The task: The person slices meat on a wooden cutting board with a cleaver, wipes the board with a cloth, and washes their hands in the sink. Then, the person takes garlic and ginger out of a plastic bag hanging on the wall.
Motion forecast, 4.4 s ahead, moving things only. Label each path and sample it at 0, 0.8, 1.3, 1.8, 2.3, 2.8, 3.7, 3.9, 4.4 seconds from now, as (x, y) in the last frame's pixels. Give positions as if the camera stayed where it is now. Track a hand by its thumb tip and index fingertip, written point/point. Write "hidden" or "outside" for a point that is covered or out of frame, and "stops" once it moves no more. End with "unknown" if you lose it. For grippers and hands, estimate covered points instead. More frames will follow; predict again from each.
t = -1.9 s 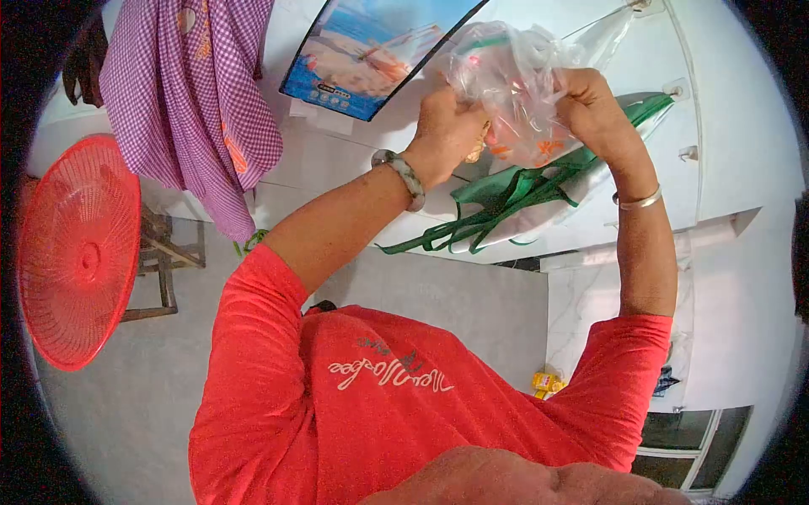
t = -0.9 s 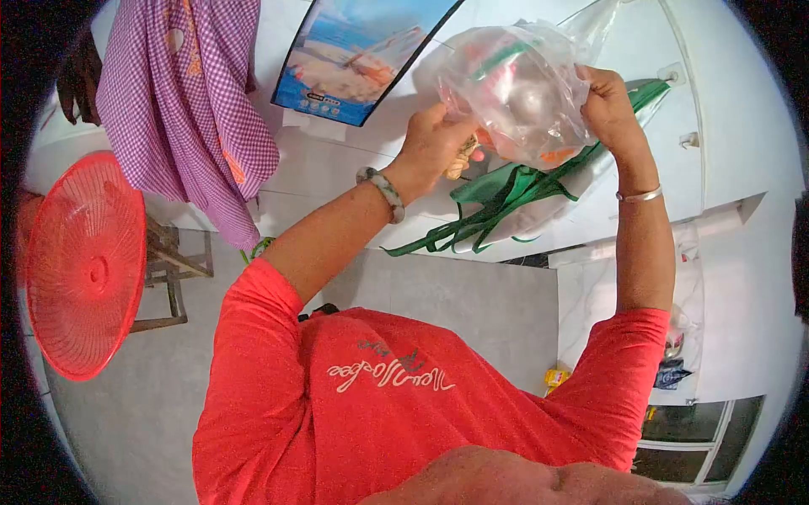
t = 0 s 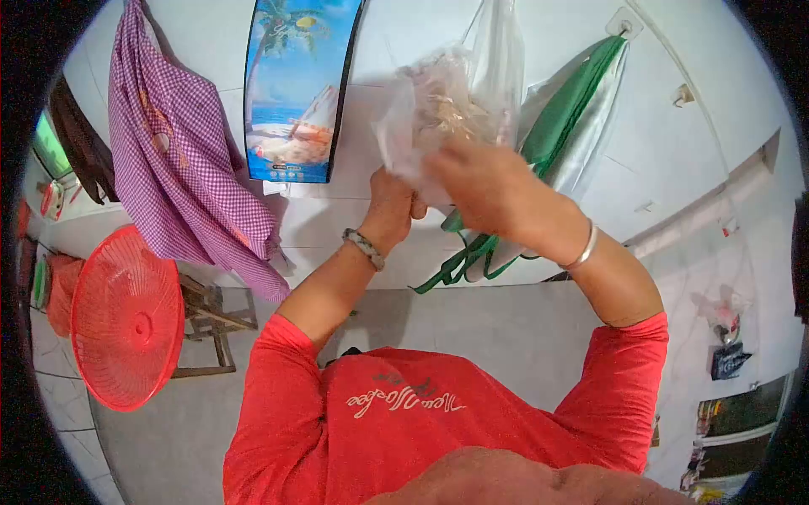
translucent plastic bag with orange print: (449, 111) (434, 118) (440, 121) (441, 118) (439, 118) (429, 118) (418, 73) (435, 72) (455, 96)
piece of ginger root: hidden (406, 189) (419, 192) (423, 196) (418, 191) (412, 195) (410, 203) (410, 205) (419, 195)
left hand: (417, 164)/(421, 172) (415, 158)/(419, 162) (426, 161)/(429, 158) (428, 162)/(429, 160) (427, 154)/(424, 152) (417, 162)/(419, 162) (390, 154)/(401, 154) (418, 169)/(415, 164) (419, 153)/(416, 155)
right hand: (458, 193)/(427, 168) (464, 113)/(445, 117) (461, 139)/(470, 130) (471, 129)/(477, 124) (446, 148)/(446, 133) (446, 125)/(444, 116) (359, 166)/(324, 112) (383, 141)/(358, 118) outside

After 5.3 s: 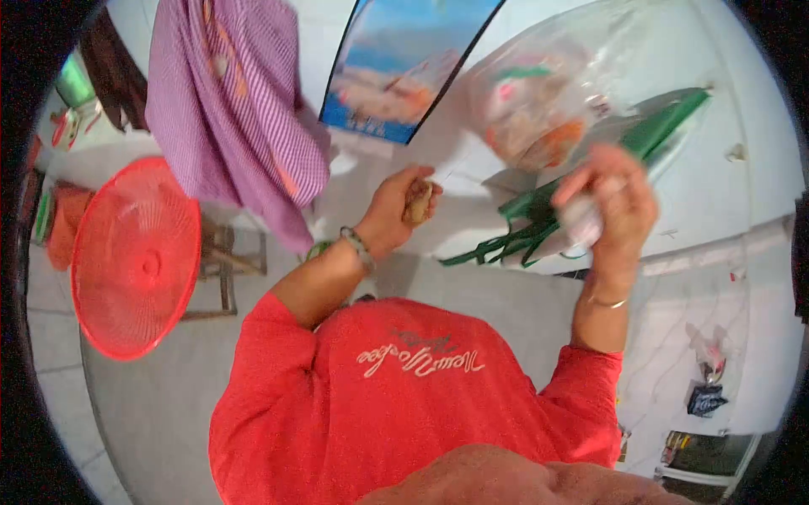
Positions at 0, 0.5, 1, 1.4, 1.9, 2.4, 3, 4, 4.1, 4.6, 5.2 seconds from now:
piece of ginger root: (418, 202) (368, 282) (251, 404) hidden hidden hidden hidden hidden hidden hidden hidden
white garlic bulb: (582, 221) (395, 230) (203, 444) (156, 503) (119, 482) hidden hidden hidden hidden hidden hidden
left hand: (416, 167)/(433, 172) (352, 247)/(363, 241) (225, 383)/(233, 372) (180, 458)/(177, 448) (147, 459)/(147, 454) (152, 499)/(152, 493) outside unknown
right hand: (604, 162)/(597, 135) (388, 180)/(367, 183) (227, 374)/(207, 357) (182, 451)/(165, 444) (148, 456)/(139, 457) (151, 492)/(150, 497) outside unknown

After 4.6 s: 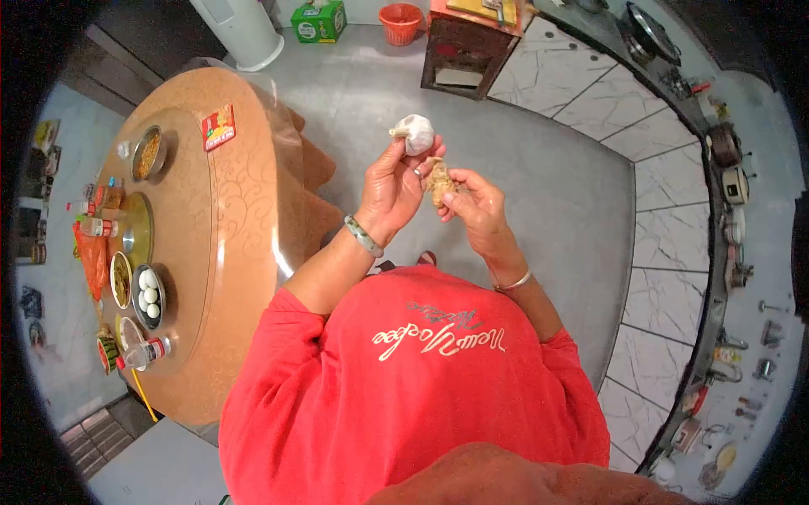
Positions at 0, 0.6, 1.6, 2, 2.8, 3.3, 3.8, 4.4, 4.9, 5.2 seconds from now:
piece of ginger root: (441, 183) (480, 99) (637, 77) (635, 56) (675, 94) (703, 186) (697, 263) (714, 307) (713, 351) (718, 362)
white garlic bulb: (415, 134) (427, 50) (555, 22) (555, 6) (544, 7) (662, 44) hidden hidden hidden hidden
left hand: (398, 138)/(420, 130) (414, 72)/(419, 72) (540, 24)/(542, 28) (542, 12)/(542, 14) (539, 2)/outside (687, 163)/(690, 167) (695, 256)/(691, 261) (716, 303)/(710, 303) (714, 348)/(710, 348) (720, 356)/(717, 357)
right hand: (446, 195)/(441, 179) (489, 103)/(480, 96) (639, 80)/(637, 78) (636, 58)/(636, 58) (675, 95)/(679, 98) (699, 187)/(706, 189) (699, 259)/(699, 262) (714, 305)/(712, 306) (713, 354)/(712, 351) (720, 367)/(717, 362)

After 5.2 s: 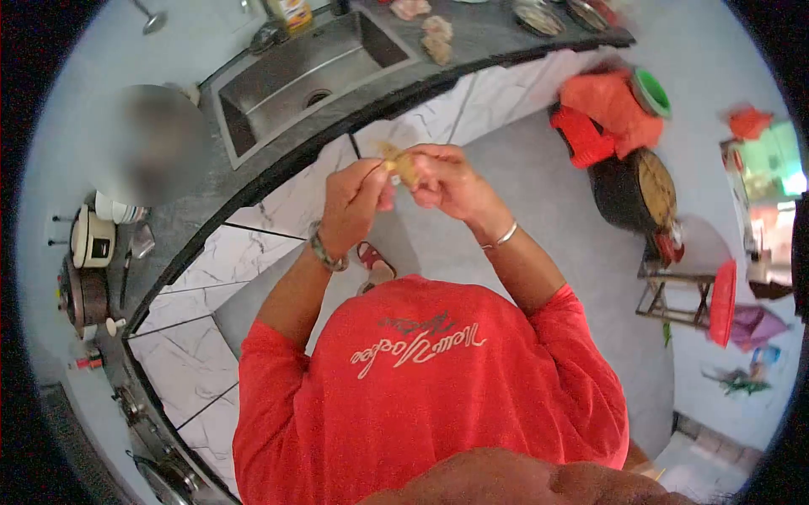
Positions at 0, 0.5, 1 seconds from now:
piece of ginger root: (402, 165) (323, 68) (327, 56)
left hand: (378, 169)/(389, 179) (309, 72)/(323, 74) (319, 54)/(325, 54)
right hand: (420, 157)/(401, 167) (333, 57)/(322, 68) (364, 1)/(368, 4)

